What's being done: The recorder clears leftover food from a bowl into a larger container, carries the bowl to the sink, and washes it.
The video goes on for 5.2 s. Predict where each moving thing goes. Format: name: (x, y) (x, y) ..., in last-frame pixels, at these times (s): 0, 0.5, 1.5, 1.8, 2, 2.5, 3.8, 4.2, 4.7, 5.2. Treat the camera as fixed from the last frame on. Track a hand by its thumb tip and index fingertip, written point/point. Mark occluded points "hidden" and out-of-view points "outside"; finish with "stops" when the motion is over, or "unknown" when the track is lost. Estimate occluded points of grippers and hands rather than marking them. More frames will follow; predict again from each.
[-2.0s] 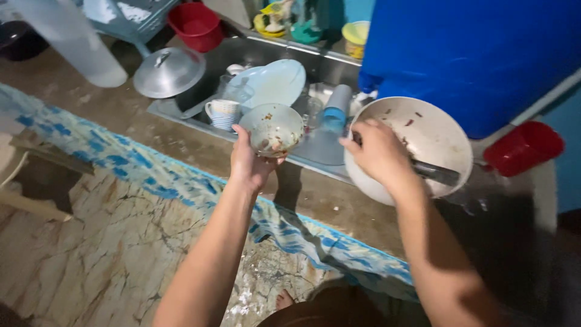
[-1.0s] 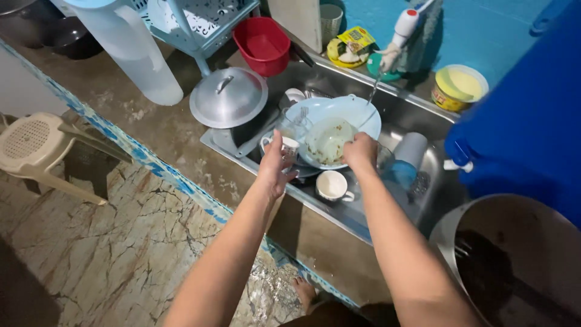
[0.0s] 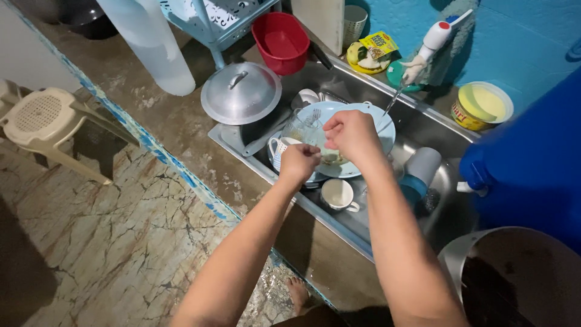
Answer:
left hand: (318, 153)/(321, 153) (307, 188)/(307, 154) (44, 323)/outside outside outside outside outside outside outside outside
right hand: (331, 133)/(325, 130) (320, 149)/(318, 143) outside outside outside outside outside outside outside outside

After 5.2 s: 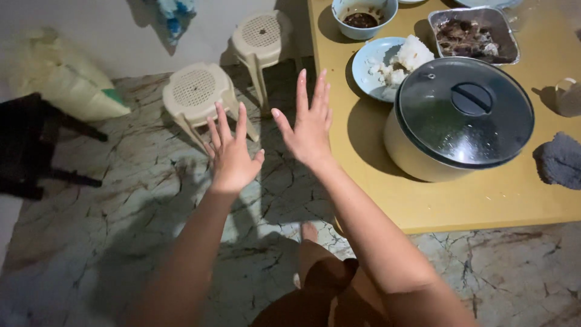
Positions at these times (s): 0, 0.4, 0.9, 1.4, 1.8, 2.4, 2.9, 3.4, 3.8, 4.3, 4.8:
light blue bowl with dark sauce: (364, 15) (364, 15) (364, 15) (364, 15) (364, 15) (448, 82) (474, 39) (459, 33) (484, 18) (551, 35) (521, 71)
left hand: (262, 154)/(241, 103) (267, 154)/(258, 112) (324, 141)/(323, 104) (354, 119)/(360, 86) (359, 103)/(352, 81) (383, 79)/(374, 87) (394, 48)/(397, 68) (414, 28)/(413, 49) (462, 44)/(465, 67) (482, 47)/(473, 94) (475, 64)/(485, 93)
right hand: (274, 113)/(305, 72) (288, 105)/(317, 73) (341, 115)/(371, 92) (374, 112)/(412, 104) (388, 124)/(399, 133) (438, 142)/(449, 138) (454, 116)/(462, 112) (450, 108)/(453, 106) (464, 122)/(473, 120) (511, 146)/(502, 139) (503, 154)/(487, 163)

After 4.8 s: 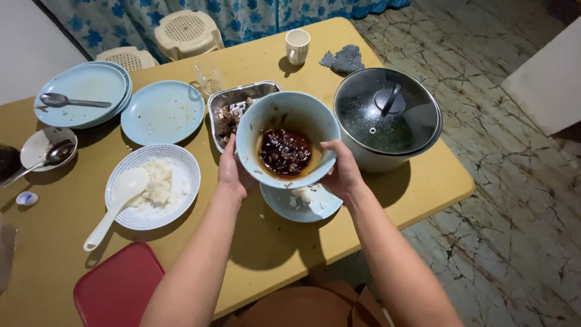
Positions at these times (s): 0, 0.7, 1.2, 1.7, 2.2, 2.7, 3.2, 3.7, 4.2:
light blue bowl with dark sauce: (288, 140) (310, 101) (288, 127) (274, 150) (247, 139) (234, 132) (205, 140) (195, 147) (238, 164)
left hand: (232, 134)/(260, 132) (244, 163)/(255, 167) (253, 157)/(264, 153) (251, 147)/(269, 133) (237, 134)/(262, 126) (233, 129)/(261, 116) (205, 138)/(237, 118) (189, 156)/(223, 147) (224, 162)/(219, 160)
right hand: (325, 143)/(329, 156) (337, 135)/(345, 113) (336, 129)/(320, 123) (348, 117)/(305, 123) (345, 158)/(314, 157) (339, 160)/(317, 161) (319, 145)/(282, 148) (283, 160)/(277, 162) (287, 188)/(286, 188)

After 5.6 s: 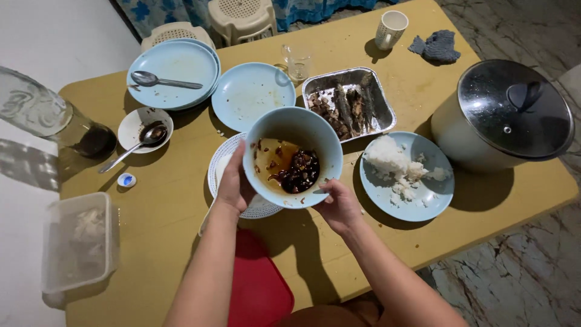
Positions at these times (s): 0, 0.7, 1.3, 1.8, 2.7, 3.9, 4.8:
light blue bowl with dark sauce: (292, 157) (271, 171) (308, 180) (321, 219) (437, 268) hidden hidden
small white bowl: (145, 130) (145, 130) (177, 157) (285, 186) outside outside outside
metal spoon: (136, 146) (136, 146) (155, 173) (256, 197) outside outside outside
left hand: (241, 142)/(265, 140) (169, 165)/(168, 172) (191, 176)/(186, 170) (249, 178)/(250, 173) outside outside outside
right hand: (324, 185)/(328, 186) (301, 203)/(295, 199) (323, 216)/(320, 212) (327, 251)/(329, 241) outside outside outside

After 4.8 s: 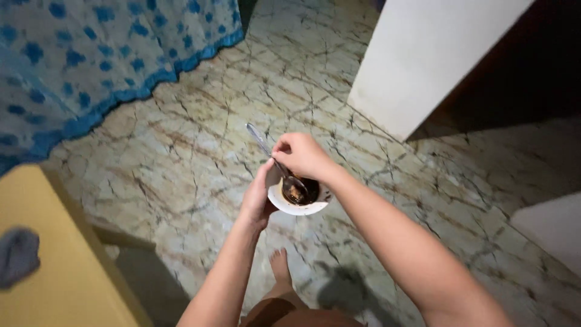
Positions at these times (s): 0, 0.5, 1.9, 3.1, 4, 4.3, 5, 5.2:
small white bowl: (298, 188) (269, 83) outside outside outside outside outside outside
metal spoon: (281, 169) (256, 29) outside outside hidden hidden hidden hidden
left hand: (269, 163)/(286, 167) (243, 62)/(256, 70) outside outside outside outside outside outside
right hand: (271, 158)/(276, 156) (250, 45)/(254, 43) outside outside outside outside outside outside

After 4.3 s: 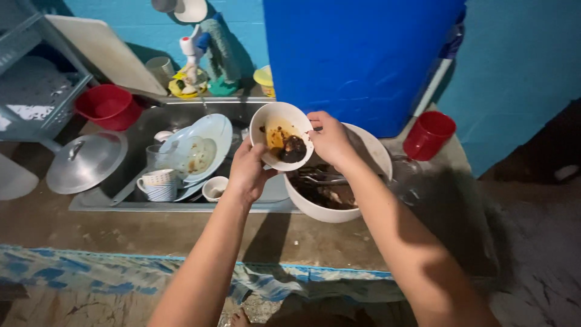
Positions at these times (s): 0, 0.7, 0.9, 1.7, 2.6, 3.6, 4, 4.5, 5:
small white bowl: (281, 136) (314, 133) (301, 127) (190, 140) (218, 140) (217, 130) (203, 122) (218, 131) (220, 138)
left hand: (265, 147)/(269, 131) (287, 154)/(313, 115) (277, 150)/(297, 112) (175, 152)/(165, 137) (196, 140)/(204, 139) (196, 125)/(199, 120) (193, 121)/(186, 111) (200, 133)/(205, 129) (199, 138)/(207, 135)
right hand: (310, 131)/(308, 117) (332, 136)/(322, 120) (320, 125)/(312, 112) (207, 113)/(213, 123) (223, 121)/(217, 123) (219, 121)/(216, 123) (216, 107)/(209, 104) (211, 110)/(209, 113) (224, 143)/(223, 136)

